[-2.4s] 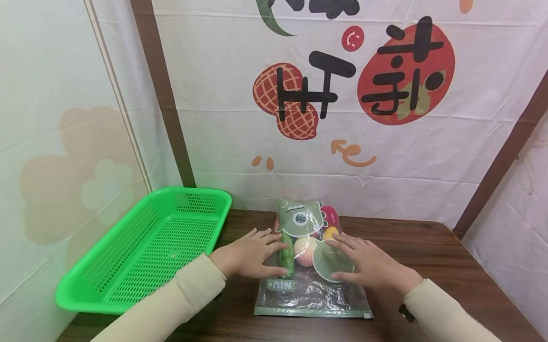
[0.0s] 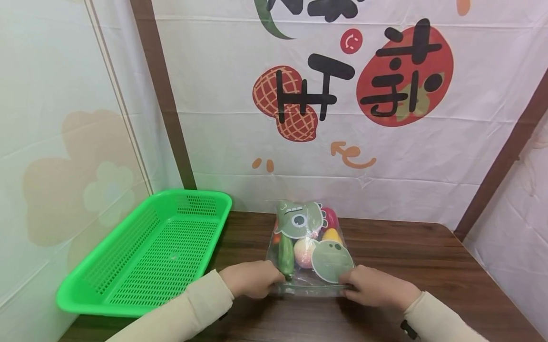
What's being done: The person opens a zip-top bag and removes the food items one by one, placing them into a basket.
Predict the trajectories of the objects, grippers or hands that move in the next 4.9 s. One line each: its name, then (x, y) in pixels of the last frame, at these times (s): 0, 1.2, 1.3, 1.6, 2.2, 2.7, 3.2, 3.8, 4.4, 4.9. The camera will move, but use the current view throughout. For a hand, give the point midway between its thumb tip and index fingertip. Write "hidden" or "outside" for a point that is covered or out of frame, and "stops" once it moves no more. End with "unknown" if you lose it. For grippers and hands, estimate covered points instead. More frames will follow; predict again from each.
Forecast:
clear zip-top bag with green cartoon print: (309, 252) (308, 238) (307, 238) (304, 234) (304, 217) (303, 201) (300, 209) (300, 218) (301, 221) (303, 224)
pink and cream peach: (305, 253) (303, 249) (303, 249) (303, 246) (301, 225) (300, 210) (296, 227) (296, 234) (297, 237) (296, 239)
left hand: (264, 289) (260, 254) (260, 250) (257, 237) (257, 198) (256, 168) (253, 177) (258, 189) (278, 192) (326, 192)
right hand: (331, 294) (338, 262) (338, 257) (338, 244) (340, 212) (343, 185) (339, 191) (336, 196) (333, 198) (331, 198)

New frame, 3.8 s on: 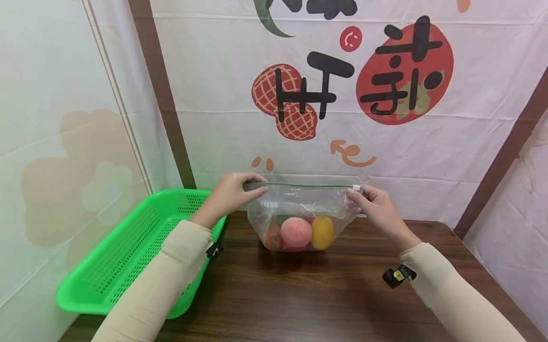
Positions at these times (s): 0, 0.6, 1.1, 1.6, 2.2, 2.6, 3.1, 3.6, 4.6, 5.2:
clear zip-top bag with green cartoon print: (300, 217) (301, 220) (302, 223) (306, 225) (307, 226) (306, 226) (303, 226) (302, 222) stops
left hand: (257, 188) (278, 191) (326, 191) (338, 193) (338, 195) (335, 194) (326, 192) (317, 191) (298, 187) (298, 188)

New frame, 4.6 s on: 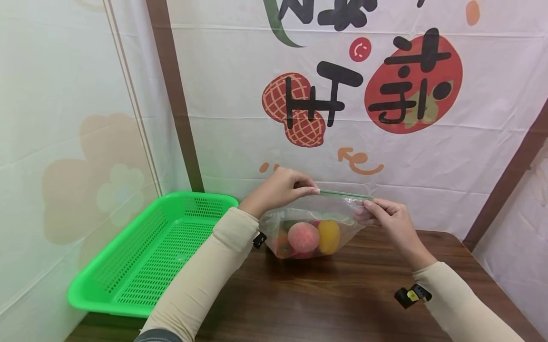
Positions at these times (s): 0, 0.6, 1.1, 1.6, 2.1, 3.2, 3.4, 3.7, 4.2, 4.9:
left hand: (306, 192) (306, 193) (306, 194) (306, 196) (306, 196) (284, 194) (282, 194) (277, 195) stops
right hand: (349, 205) (344, 199) (322, 199) (313, 201) (314, 202) (317, 202) (318, 202) (319, 203) (313, 203) (296, 204)

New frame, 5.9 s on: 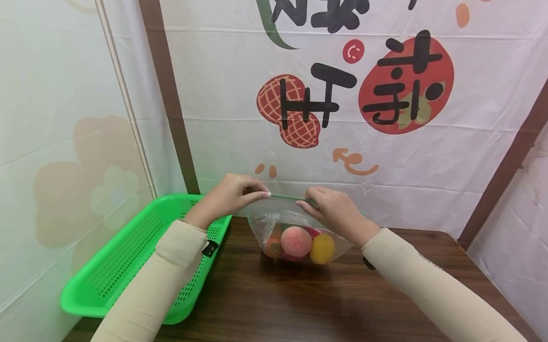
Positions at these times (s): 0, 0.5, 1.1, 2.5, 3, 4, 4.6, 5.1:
clear zip-top bag with green cartoon print: (297, 229) (298, 229) (298, 229) (299, 232) (300, 233) (305, 233) (307, 234) (307, 238)
pink and cream peach: (295, 241) (296, 241) (297, 241) (297, 244) (298, 245) (297, 251) (296, 253) (295, 262)
left hand: (258, 197) (248, 197) (241, 196) (267, 204) (275, 207) (270, 220) (267, 233) (271, 252)

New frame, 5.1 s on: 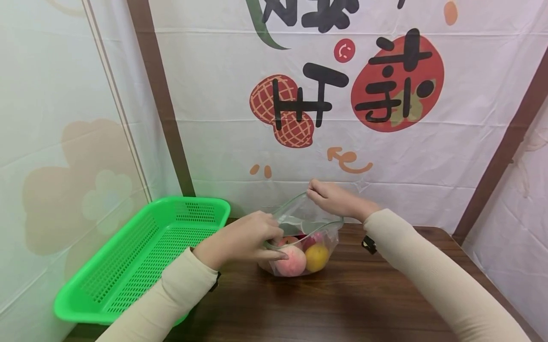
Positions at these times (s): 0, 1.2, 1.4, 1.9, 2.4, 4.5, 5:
clear zip-top bag with green cartoon print: (301, 237) (302, 241) (303, 242) (302, 244) (302, 247) (302, 255) (303, 254)
pink and cream peach: (290, 261) (291, 270) (291, 270) (291, 270) (291, 270) hidden (295, 273)
left hand: (266, 252) (278, 261) (278, 262) (279, 261) (293, 250) unknown
right hand: (297, 196) (293, 203) (291, 203) (288, 211) (287, 209) (288, 219) (290, 218)

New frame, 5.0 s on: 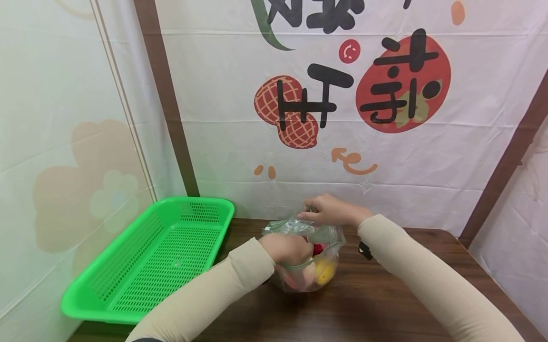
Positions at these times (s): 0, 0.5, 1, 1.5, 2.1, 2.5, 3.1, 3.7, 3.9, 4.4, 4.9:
pink and cream peach: (299, 274) (305, 254) (299, 232) (281, 227) (231, 235) (198, 247) (184, 278) (182, 290) (181, 291) (182, 292) (176, 294)
left hand: (288, 261) (296, 256) (292, 235) (272, 230) (221, 235) (192, 248) (174, 277) (170, 288) (170, 289) (174, 289) (188, 268)

